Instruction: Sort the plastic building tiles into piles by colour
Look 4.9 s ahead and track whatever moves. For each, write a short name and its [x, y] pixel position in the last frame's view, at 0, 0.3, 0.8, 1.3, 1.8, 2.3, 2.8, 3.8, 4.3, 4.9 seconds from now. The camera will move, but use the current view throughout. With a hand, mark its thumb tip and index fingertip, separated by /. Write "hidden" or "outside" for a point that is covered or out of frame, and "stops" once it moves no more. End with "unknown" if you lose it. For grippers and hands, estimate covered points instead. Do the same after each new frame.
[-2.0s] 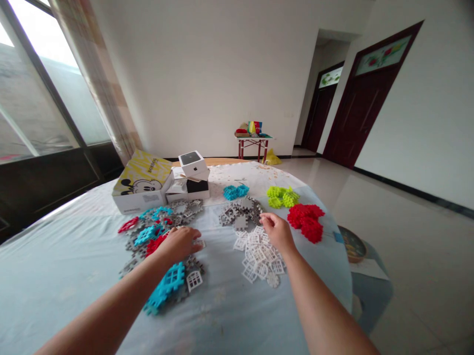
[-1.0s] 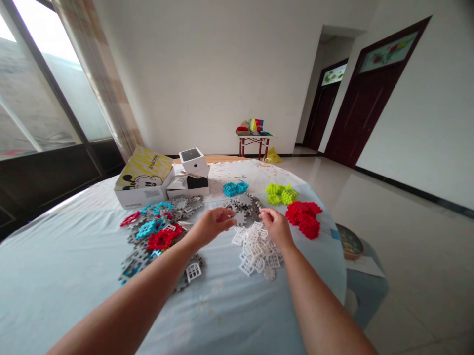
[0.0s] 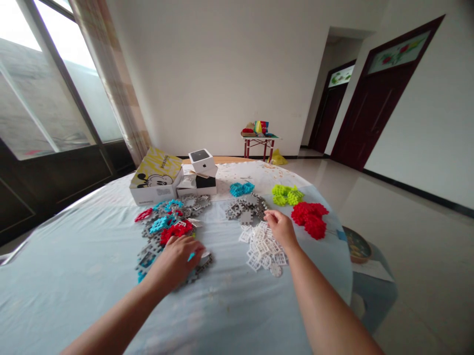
white arched window piece: [205, 255] [224, 242] hidden hidden hidden hidden hidden hidden hidden hidden
grey open frame tile: hidden hidden hidden [205, 259] [218, 228] hidden hidden hidden hidden hidden
blue four-hole tile: [185, 254] [185, 254] [185, 254] [185, 254] [185, 254] [185, 254] [185, 254] [185, 254] [169, 264] [189, 220]
left hand: [204, 250]/[203, 255] [222, 237]/[221, 243] [231, 245]/[232, 239] [206, 274]/[209, 246] [220, 238]/[221, 219] [241, 206]/[235, 190] [194, 209]/[192, 205] [140, 224]/[142, 225] [142, 225]/[144, 225] [141, 226]/[145, 227]
right hand: [269, 215]/[265, 213] [269, 214]/[265, 212] [270, 214]/[266, 212] [269, 215]/[265, 213] [269, 214]/[265, 213] [269, 213]/[265, 212] [266, 216]/[263, 214] [189, 281]/[190, 253] [187, 285]/[183, 263] [202, 238]/[198, 219]

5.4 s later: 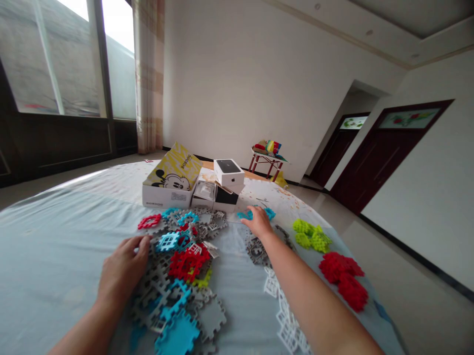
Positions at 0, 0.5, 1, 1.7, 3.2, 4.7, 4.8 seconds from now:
solid blue square tile: [178, 336] [178, 336] [174, 347] [222, 286] hidden hidden hidden
blue lattice tile: hidden hidden hidden [202, 300] [213, 288] [241, 224] [243, 217]
right hand: [243, 220]/[247, 208] [217, 267]/[214, 260] outside/[168, 339] [223, 282]/[219, 267] [235, 260]/[229, 247] [242, 234]/[243, 219] [245, 223]/[246, 212]

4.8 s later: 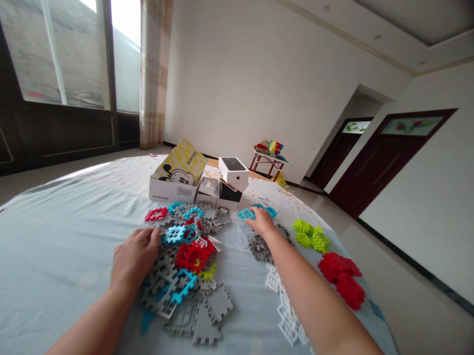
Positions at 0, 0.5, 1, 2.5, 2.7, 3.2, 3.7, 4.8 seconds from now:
solid grey square tile: [219, 303] [219, 303] [221, 300] [266, 233] hidden hidden hidden hidden
right hand: [248, 220]/[250, 209] [242, 236]/[240, 226] [217, 335]/[212, 296] [266, 237]/[269, 222] [252, 258]/[250, 243] [213, 294]/[216, 285] [225, 295]/[225, 296] [279, 284]/[273, 281]

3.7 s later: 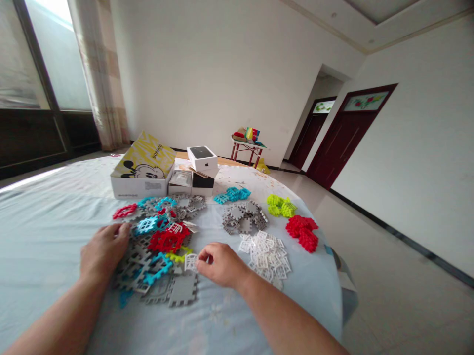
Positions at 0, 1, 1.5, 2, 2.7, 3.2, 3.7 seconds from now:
right hand: [198, 265]/[198, 266] [242, 246]/[238, 245] [191, 286]/[185, 277] [243, 243]/[233, 238] [241, 246]/[233, 240] [239, 248]/[231, 243] [235, 250]/[227, 247]

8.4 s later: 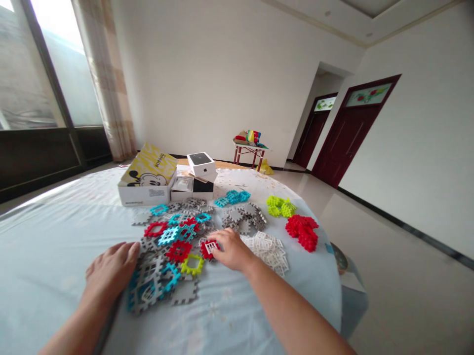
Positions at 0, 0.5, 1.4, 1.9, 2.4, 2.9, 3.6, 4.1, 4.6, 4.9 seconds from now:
red open frame tile: [209, 249] [211, 256] [230, 229] [303, 218] hidden hidden hidden hidden hidden hidden
white arched window piece: [211, 247] [211, 247] [211, 247] [211, 247] [211, 247] [213, 254] [230, 236] hidden hidden hidden
grey square tile: hidden hidden [212, 258] [212, 258] [212, 258] [212, 258] [212, 258] [212, 258] [211, 252] [244, 213]
right hand: [213, 252]/[207, 241] [208, 258]/[201, 254] [235, 227]/[233, 223] [308, 211]/[307, 210] [289, 211]/[287, 207] [215, 258]/[212, 250] [233, 233]/[232, 240] [247, 236]/[244, 233] [221, 255]/[218, 254] [245, 213]/[243, 214]

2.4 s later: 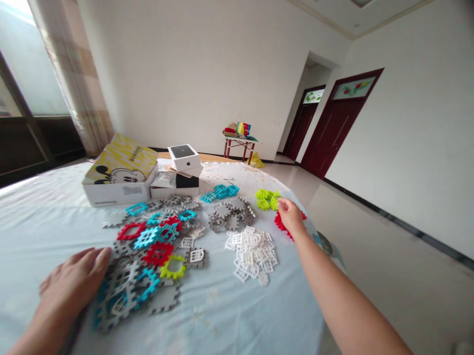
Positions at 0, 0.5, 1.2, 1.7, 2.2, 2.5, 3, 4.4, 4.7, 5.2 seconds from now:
white arched window piece: [197, 255] [193, 258] [212, 237] hidden hidden hidden hidden hidden hidden hidden
grey square tile: [196, 259] [196, 259] [196, 259] [196, 259] [195, 254] [231, 210] hidden hidden hidden hidden
lime green frame tile: [174, 266] [174, 266] [174, 266] [174, 266] [174, 266] [174, 266] [174, 266] [174, 266] [171, 270] [248, 210]
right hand: [278, 205]/[276, 201] [198, 260]/[196, 251] [218, 232]/[217, 239] [233, 234]/[230, 231] [204, 256]/[202, 256] [232, 210]/[230, 210] [212, 225]/[209, 222] [189, 274]/[185, 264] [174, 287]/[172, 278] [251, 217]/[250, 215]

